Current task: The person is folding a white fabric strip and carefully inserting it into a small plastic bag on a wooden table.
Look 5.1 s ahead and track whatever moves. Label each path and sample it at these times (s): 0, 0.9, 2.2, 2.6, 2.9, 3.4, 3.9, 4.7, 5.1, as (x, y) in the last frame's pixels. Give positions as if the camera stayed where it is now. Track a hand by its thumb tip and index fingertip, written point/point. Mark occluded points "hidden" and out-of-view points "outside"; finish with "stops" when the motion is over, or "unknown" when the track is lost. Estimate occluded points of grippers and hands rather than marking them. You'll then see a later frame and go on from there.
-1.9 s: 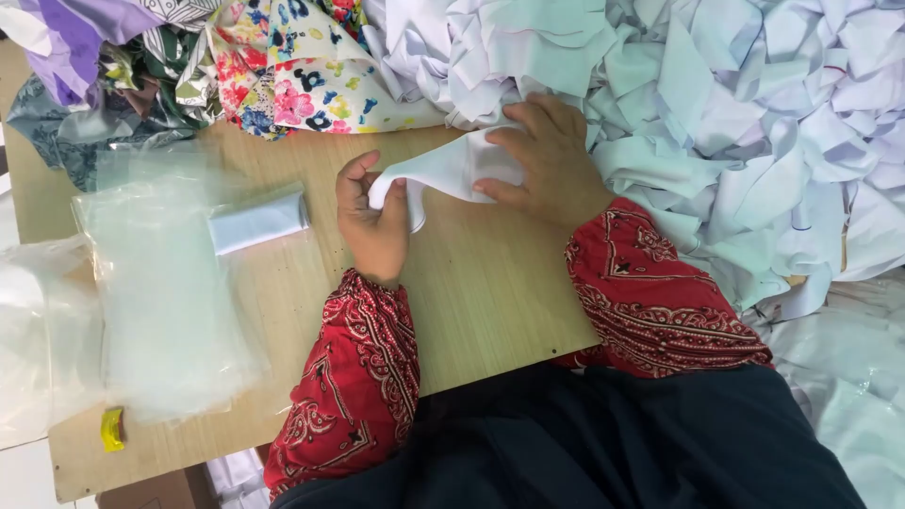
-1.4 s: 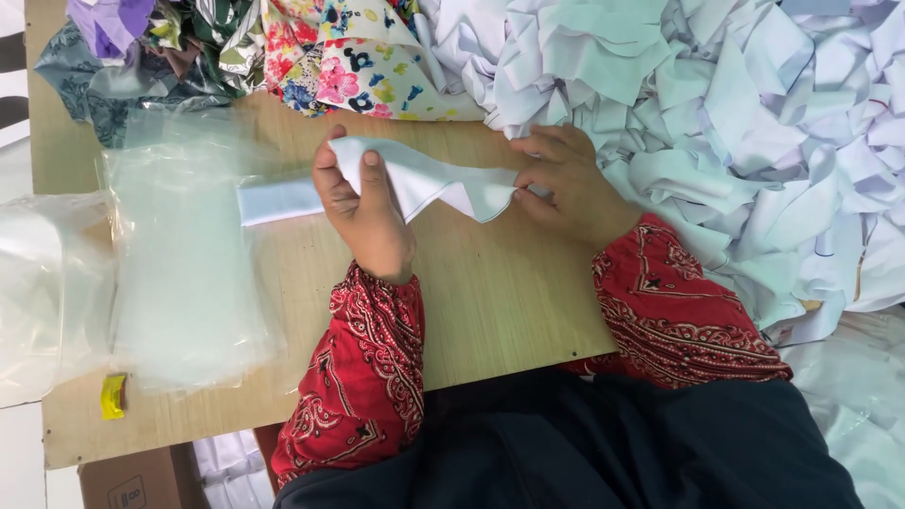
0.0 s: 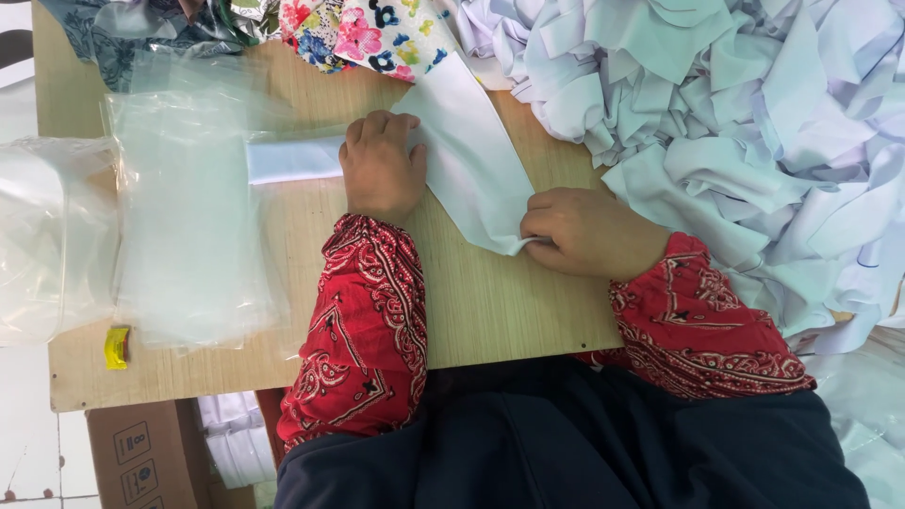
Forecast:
white fabric strip: (467, 156) (486, 239) (494, 233) (493, 232) (492, 192) (502, 209) (493, 240) (503, 238) (503, 238)
loose white fabric piece: hidden hidden hidden hidden hidden hidden (652, 26) (681, 18) (757, 60)
left hand: (418, 149)/(412, 127) (442, 154)/(439, 152) (437, 143)/(435, 124) (436, 142)/(432, 125) (427, 139)/(428, 124) (439, 158)/(432, 153) (428, 151)/(421, 139) (439, 151)/(431, 127) (441, 151)/(433, 128)
right hand: (530, 246)/(533, 245) (510, 162)/(522, 141) (523, 146)/(522, 127) (535, 150)/(534, 139) (467, 246)/(459, 255) (454, 282)/(456, 282) (490, 220)/(472, 212) (744, 71)/(812, 19) (829, 56)/outside

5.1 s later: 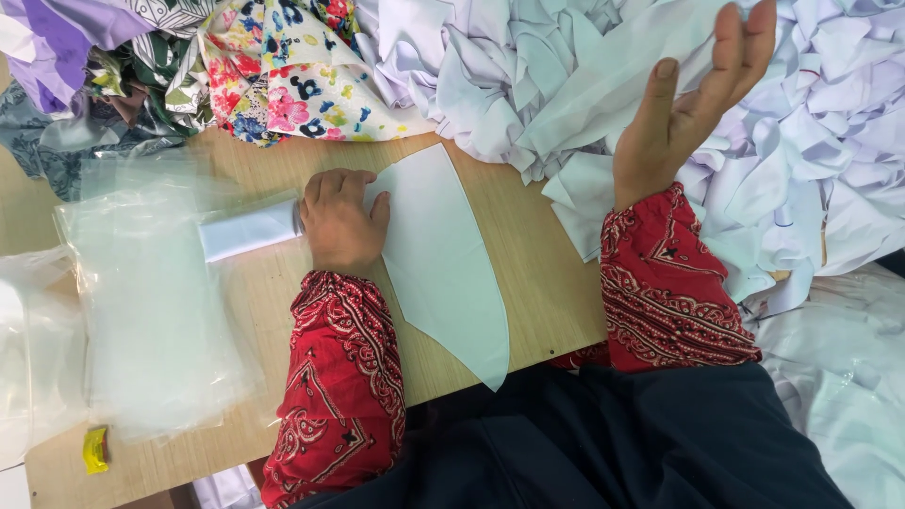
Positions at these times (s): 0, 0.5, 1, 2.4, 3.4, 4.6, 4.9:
loose white fabric piece: hidden hidden (529, 99) (517, 127) stops
white fabric piece with black tab: hidden hidden hidden (471, 103) (455, 172) (433, 170) (440, 182)
left hand: (382, 197)/(371, 178) (383, 197)/(372, 178) (383, 197)/(374, 178) (429, 217)/(418, 185) (449, 212)/(421, 190) (351, 175)/(349, 173) (363, 179)/(362, 176)
right hand: (674, 62)/(731, 9) (522, 134)/(501, 133) (590, 78)/(582, 97) (488, 117)/(474, 112) (481, 133)/(473, 137) (578, 45)/(621, 10) (539, 90)/(556, 65)

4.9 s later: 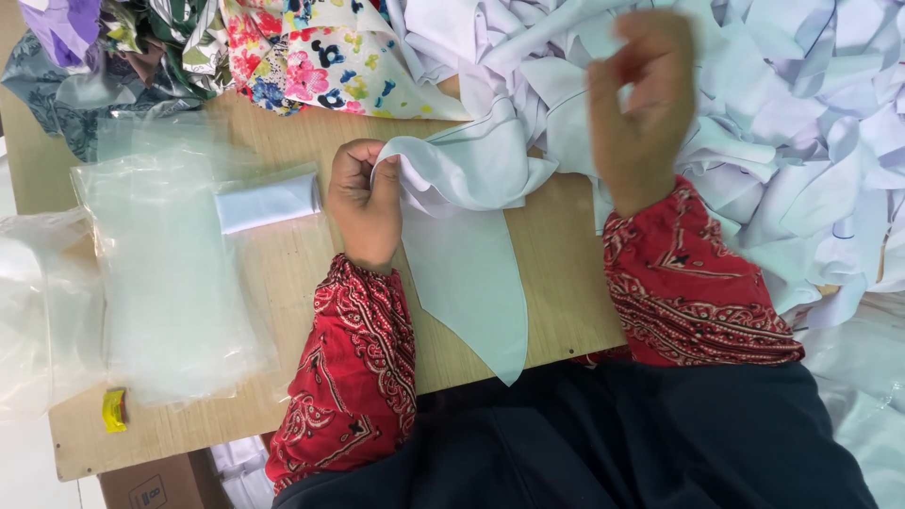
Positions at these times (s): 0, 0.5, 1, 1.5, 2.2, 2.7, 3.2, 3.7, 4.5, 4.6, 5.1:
white fabric strip: (464, 264) (464, 264) (464, 264) (464, 264) (464, 264) (464, 264) (459, 255) (459, 270) (463, 352) (464, 342) (458, 309)
white fabric piece with black tab: (467, 163) (509, 130) (591, 99) (634, 80) (634, 80) (634, 80) (634, 80) (634, 80) hidden hidden hidden
left hand: (389, 158)/(387, 155) (435, 185)/(429, 169) (438, 175)/(441, 166) (393, 161)/(387, 149) (428, 175)/(420, 154) (400, 158)/(402, 143) (517, 339)/(517, 312) (504, 368)/(508, 361) (499, 447)/(488, 433) (481, 420)/(466, 404) (455, 382)/(440, 363)
right hand: (591, 71)/(615, 44) (533, 120)/(532, 103) (692, 10)/outside (494, 165)/(490, 166) (494, 132)/(500, 118) (536, 140)/(542, 142) (535, 161)/(538, 152) (512, 206)/(512, 204) (511, 444)/(513, 440) (507, 413)/(507, 412) (496, 308)/(505, 308)

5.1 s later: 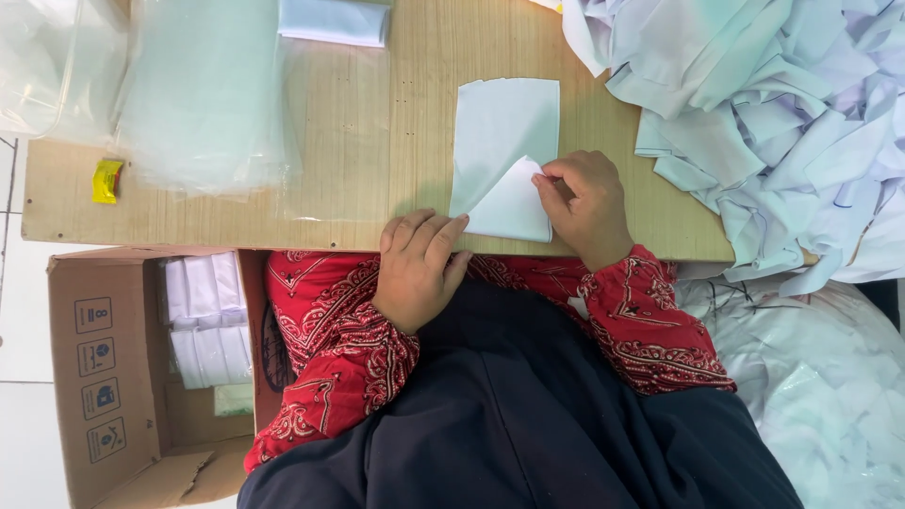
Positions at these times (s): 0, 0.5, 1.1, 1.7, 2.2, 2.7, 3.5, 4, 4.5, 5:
white fabric strip: (505, 158) (506, 159) (506, 166) (505, 173) (505, 175) (505, 183) (504, 192) (507, 157) (507, 163) (504, 173)
left hand: (468, 248)/(466, 216) (467, 235)/(467, 227) (488, 94)/(492, 89) (479, 95)/(481, 85) (473, 109)/(478, 99) (469, 131)/(471, 126) (472, 133)/(472, 123) (477, 94)/(476, 93) (461, 115)/(471, 113) (456, 141)/(460, 136)
right hand: (536, 175)/(542, 179) (525, 241)/(529, 230) (544, 102)/(542, 95) (543, 96)/(543, 89) (548, 95)/(549, 97) (554, 126)/(549, 124) (544, 132)/(544, 123) (552, 93)/(555, 98) (552, 111)/(559, 117) (552, 149)/(553, 147)

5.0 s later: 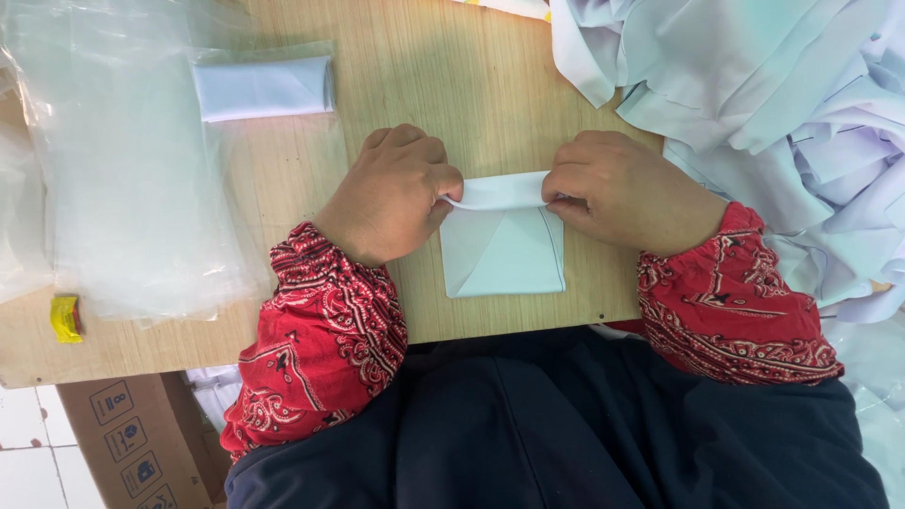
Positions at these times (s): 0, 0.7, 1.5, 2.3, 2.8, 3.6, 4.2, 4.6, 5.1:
white fabric strip: (502, 233) (504, 235) (506, 240) (503, 216) (505, 215) (513, 218) (509, 213) (508, 199) (505, 196)
left hand: (440, 205)/(444, 200) (473, 199)/(469, 178) (478, 213)/(479, 193) (455, 184)/(461, 189) (467, 218)/(468, 201) (478, 212)/(479, 216) (493, 236)/(484, 225) (486, 218)/(488, 199) (473, 197)/(479, 175)
right hand: (557, 200)/(557, 200) (550, 205)/(553, 207) (550, 200)/(554, 192) (555, 187)/(558, 189) (548, 207)/(554, 204) (545, 212)/(546, 215) (537, 245)/(542, 238) (534, 192)/(539, 192) (531, 186)/(527, 173)

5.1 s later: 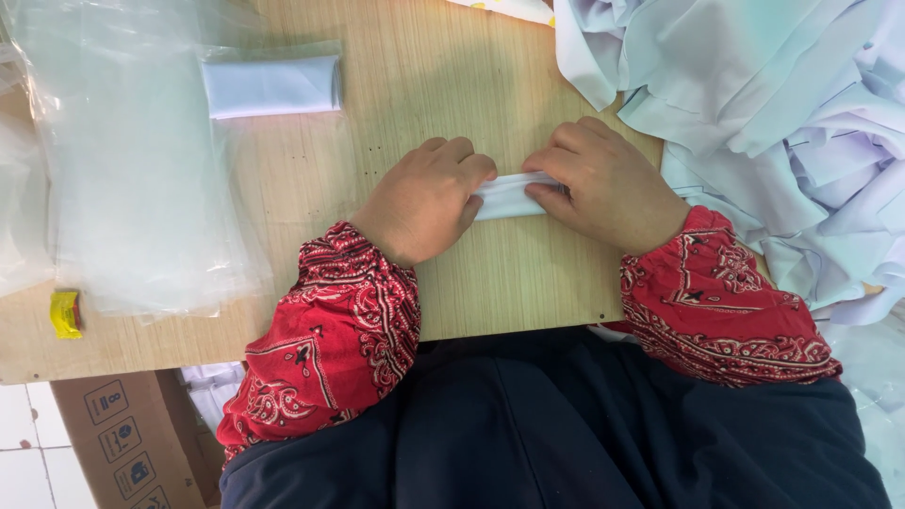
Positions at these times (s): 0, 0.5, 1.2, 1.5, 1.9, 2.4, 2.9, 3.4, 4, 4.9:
white fabric strip: (508, 197) (508, 199) (510, 219) (497, 302) (500, 305) (497, 304) (492, 309) (485, 320) (492, 328) (561, 241)
small clear plastic bag with folded white fabric inside: (286, 164) (286, 164) (286, 164) (286, 164) (286, 164) (286, 164) (286, 164) (286, 164) (286, 164) (357, 167)
left hand: (475, 197)/(482, 175) (481, 201)/(479, 187) (470, 217)/(472, 230) (465, 311)/(463, 321) (512, 362)/(507, 322) (494, 350)/(502, 319) (471, 344)/(473, 324) (473, 342)/(470, 333) (444, 371)/(434, 354) (410, 331)/(388, 310)
right hand: (533, 187)/(529, 174) (532, 190)/(534, 183) (529, 224)/(532, 217) (525, 310)/(534, 308) (525, 327)/(532, 318) (490, 373)/(499, 314) (494, 360)/(505, 307) (498, 340)/(502, 307) (508, 329)/(500, 324) (570, 252)/(570, 239)

